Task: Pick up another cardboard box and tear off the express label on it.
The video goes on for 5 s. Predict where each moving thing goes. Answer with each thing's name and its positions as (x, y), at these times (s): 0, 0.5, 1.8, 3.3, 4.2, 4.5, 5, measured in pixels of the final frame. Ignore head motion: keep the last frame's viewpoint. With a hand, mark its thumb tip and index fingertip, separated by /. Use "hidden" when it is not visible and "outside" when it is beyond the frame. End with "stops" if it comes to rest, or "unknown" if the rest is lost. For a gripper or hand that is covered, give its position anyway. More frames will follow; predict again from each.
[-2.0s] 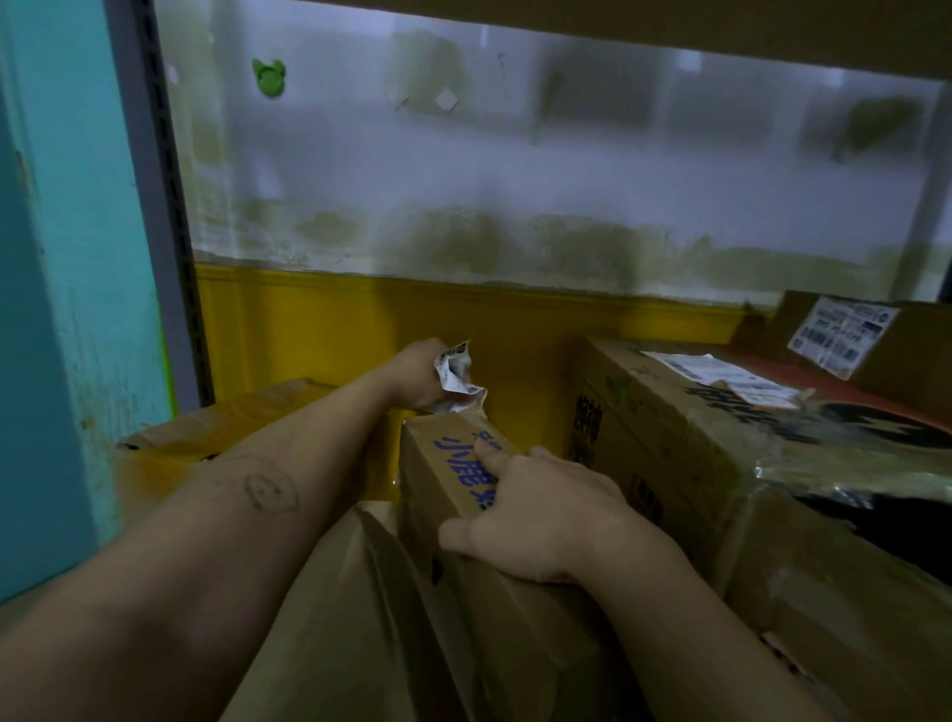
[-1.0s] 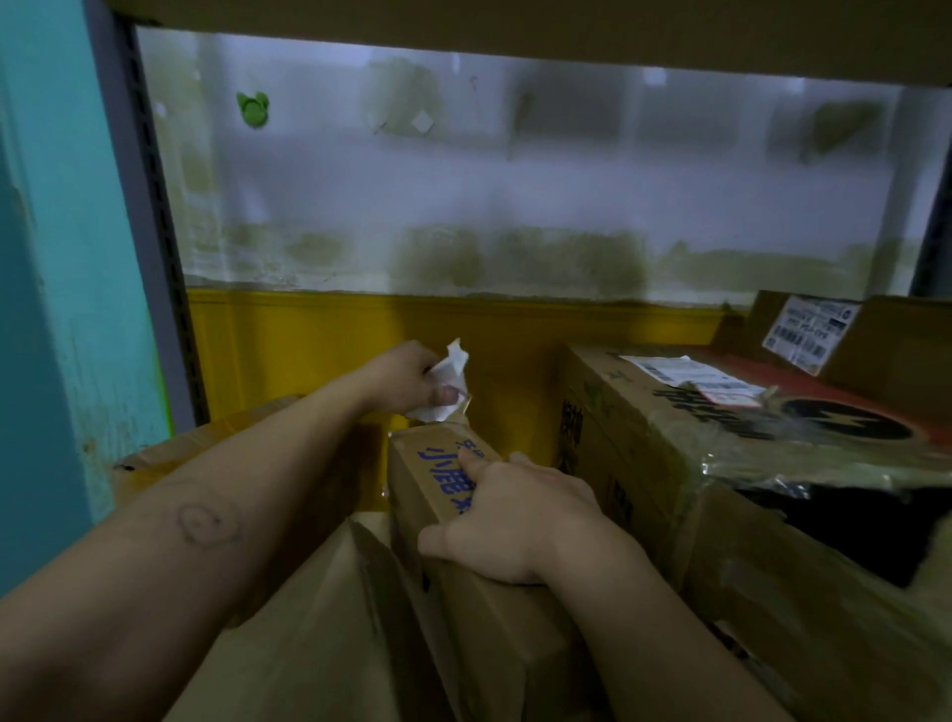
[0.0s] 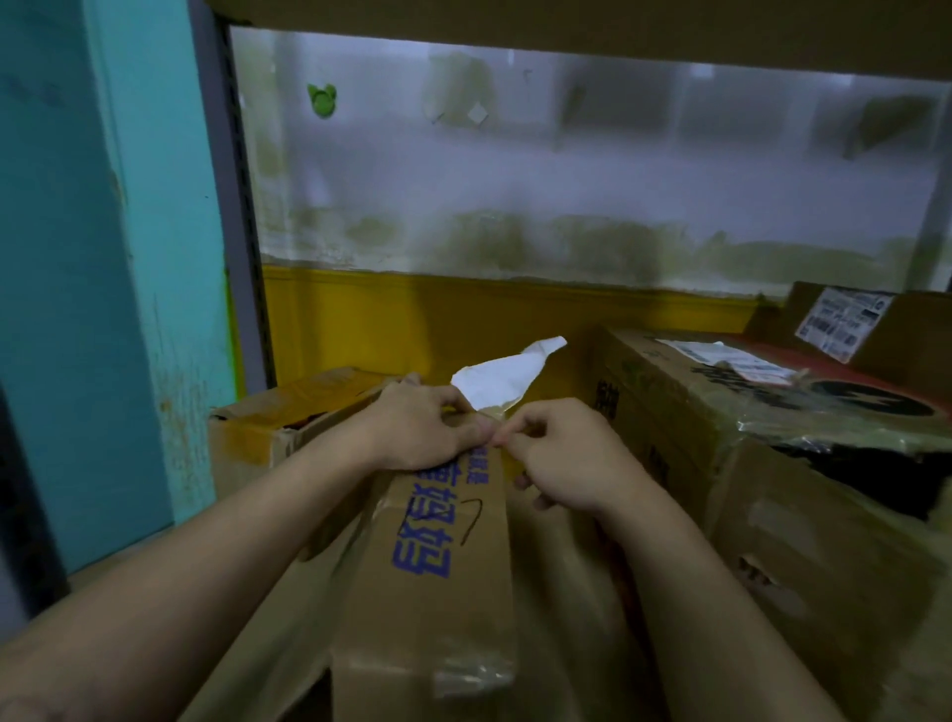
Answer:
long cardboard box with blue Chinese lettering: (434, 536) (449, 549) (385, 558) (432, 534) (416, 555) stops
white express label: (504, 377) (453, 393) (447, 399) (452, 373) (464, 373) (469, 374) (479, 377)
left hand: (495, 423)/(472, 411) (485, 432)/(445, 426) (450, 425)/(417, 415) (425, 382)/(414, 416) (437, 392)/(431, 402) (439, 385)/(426, 398) (447, 384)/(428, 396)
right hand: (502, 428)/(490, 447) (455, 383)/(442, 385) (434, 380)/(444, 402) (440, 414)/(439, 419) (452, 421)/(445, 425) (455, 419)/(448, 425) (458, 416)/(450, 427)

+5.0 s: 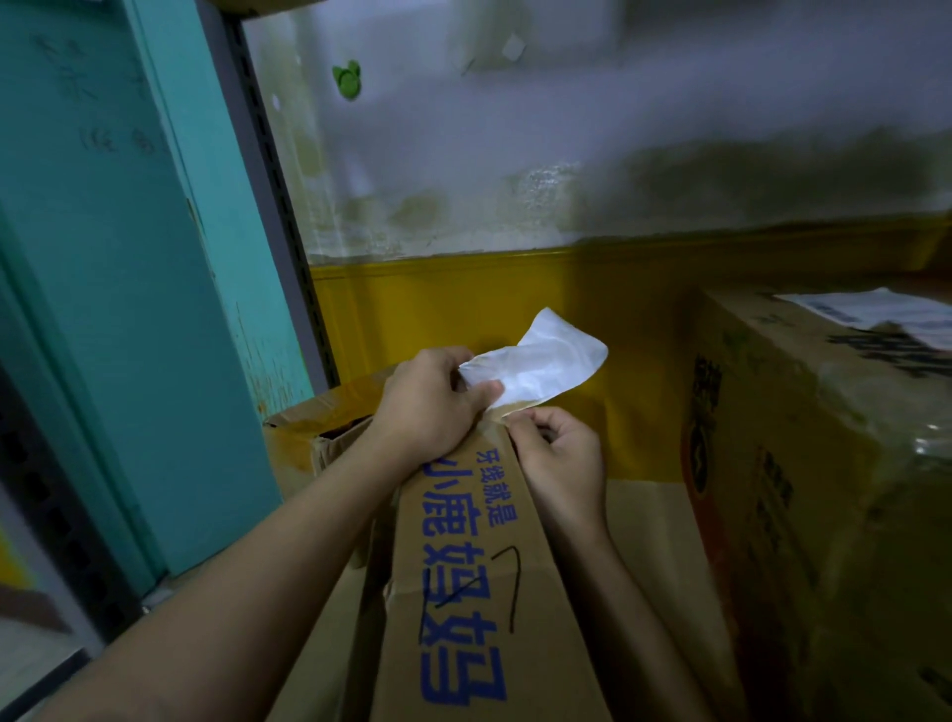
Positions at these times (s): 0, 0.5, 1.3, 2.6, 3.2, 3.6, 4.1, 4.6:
long cardboard box with blue Chinese lettering: (464, 573) (462, 572) (459, 565) (460, 565) (446, 563) (456, 567) (419, 563) (419, 578)
white express label: (537, 363) (540, 365) (531, 364) (550, 343) (458, 356) (507, 355) (453, 342) (457, 353)
left hand: (496, 376)/(475, 392) (503, 368)/(482, 346) (484, 345)/(470, 378) (540, 382)/(508, 372) (486, 372)/(470, 403) (506, 391)/(496, 404) (498, 366)/(470, 397) (502, 377)/(484, 397)
right hand: (511, 412)/(503, 426) (516, 412)/(507, 426) (516, 409)/(509, 423) (519, 404)/(513, 383) (509, 409)/(509, 390) (526, 392)/(509, 422) (507, 374)/(487, 403) (511, 400)/(508, 406)

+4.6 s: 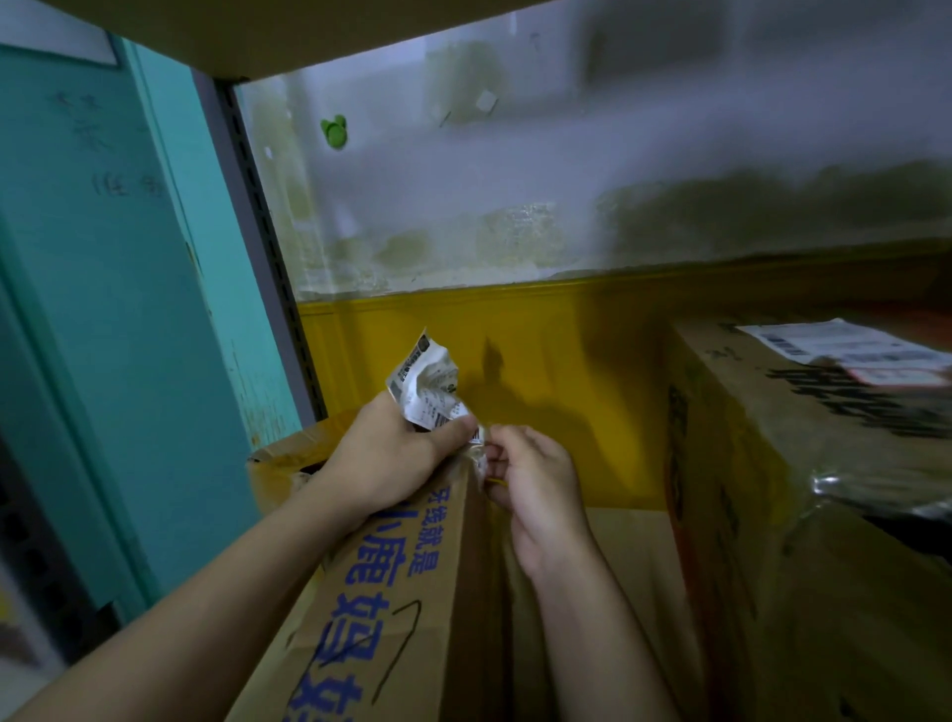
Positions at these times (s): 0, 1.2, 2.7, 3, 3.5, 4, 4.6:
long cardboard box with blue Chinese lettering: (390, 613) (415, 601) (403, 602) (408, 601) (400, 603) stops
white express label: (430, 387) (420, 375) (448, 386) (453, 389) (448, 394) (438, 402) (435, 403)
left hand: (473, 411)/(456, 430) (463, 403)/(445, 417) (483, 429)/(464, 435) (484, 426)/(456, 441) (478, 430)/(447, 444) (479, 436)/(453, 446) (468, 442)/(443, 449)
right hand: (485, 432)/(481, 438) (468, 447)/(470, 445) (487, 448)/(490, 475) (489, 451)/(497, 477) (489, 454)/(494, 474) (487, 455)/(489, 471) (486, 455)/(486, 467)

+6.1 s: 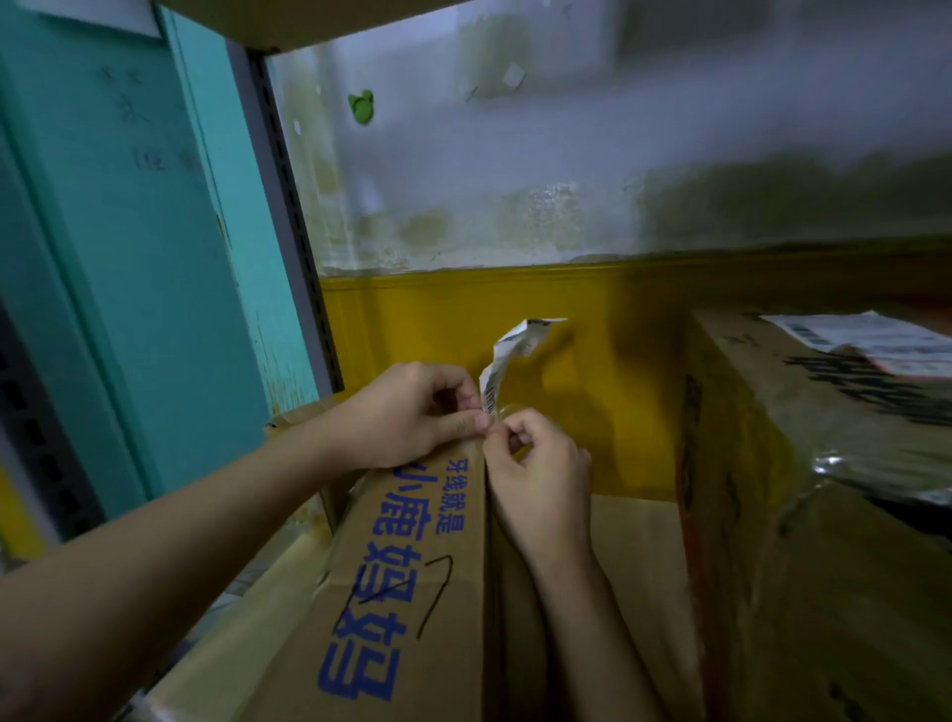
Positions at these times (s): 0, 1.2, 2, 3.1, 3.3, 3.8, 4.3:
long cardboard box with blue Chinese lettering: (408, 573) (389, 571) (404, 562) (399, 589) (401, 588) (380, 560) (373, 569)
white express label: (509, 350) (515, 353) (539, 361) (526, 359) (530, 358) (527, 358) (500, 360)
right hand: (494, 424)/(498, 446) (495, 424)/(504, 447) (509, 424)/(516, 448) (478, 416)/(488, 441) (484, 418)/(507, 450) (501, 427)/(519, 452) (494, 426)/(504, 449)

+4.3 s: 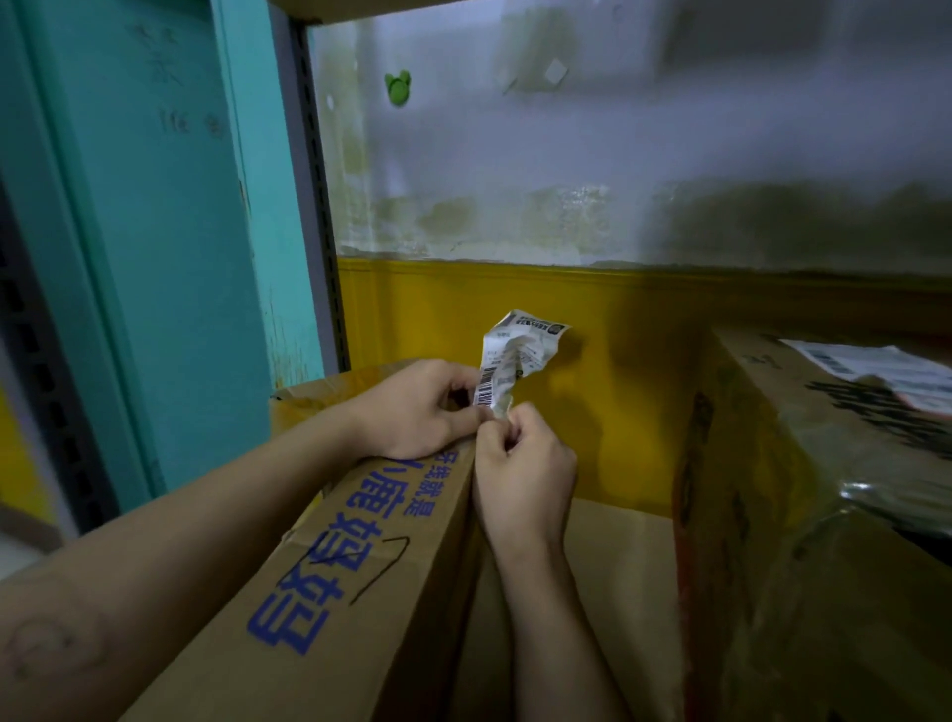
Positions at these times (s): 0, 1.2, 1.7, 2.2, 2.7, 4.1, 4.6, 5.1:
white express label: (515, 356) (528, 358) (518, 357) (519, 357) (512, 355) (485, 363) (478, 371) (474, 370)
left hand: (497, 408)/(485, 423) (486, 398)/(479, 414) (502, 390)/(507, 410) (499, 390)/(506, 404) (496, 386)/(491, 401) (486, 375)/(455, 404) (481, 372)/(451, 403) (478, 371)/(461, 398)

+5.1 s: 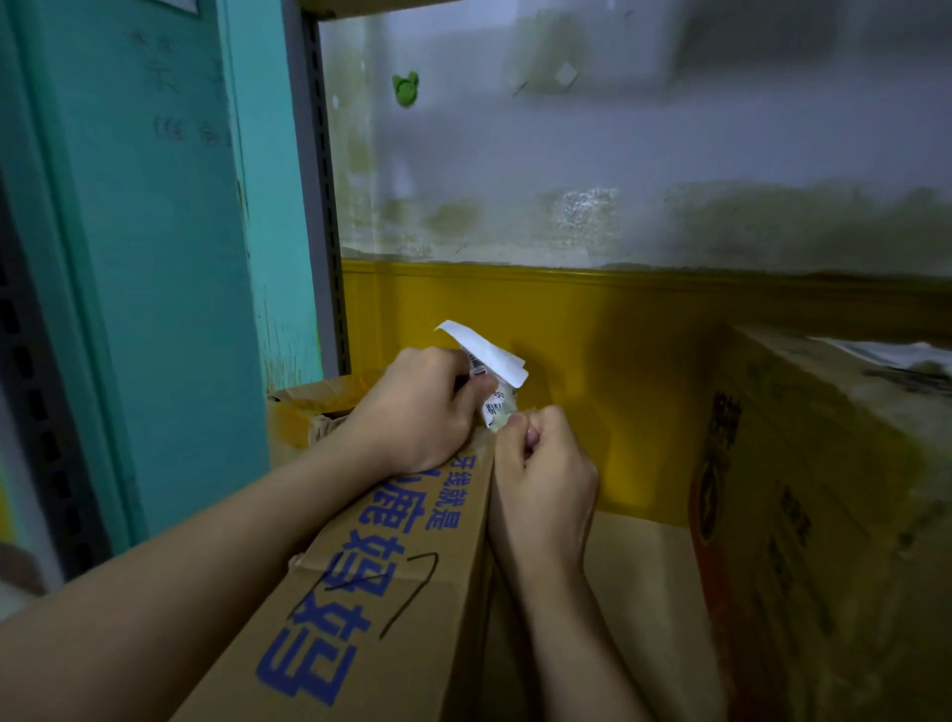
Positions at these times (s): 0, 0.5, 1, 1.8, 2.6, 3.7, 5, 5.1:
long cardboard box with blue Chinese lettering: (384, 566) (388, 563) (399, 569) (394, 568) (396, 566) (388, 562) (418, 565) (420, 562)
white express label: (489, 368) (506, 353) (506, 343) (499, 360) (491, 371) (496, 384) (501, 363) (505, 364)
left hand: (492, 370)/(473, 398) (506, 390)/(491, 407) (507, 398)/(488, 412) (494, 392)/(498, 399) (486, 388)/(477, 404) (475, 388)/(458, 407) (478, 370)/(474, 373) (487, 373)/(473, 371)
right hand: (523, 417)/(524, 444) (521, 413)/(522, 448) (502, 403)/(511, 448) (510, 407)/(511, 447) (514, 406)/(520, 457) (522, 413)/(528, 456) (511, 405)/(520, 430) (495, 403)/(512, 407)

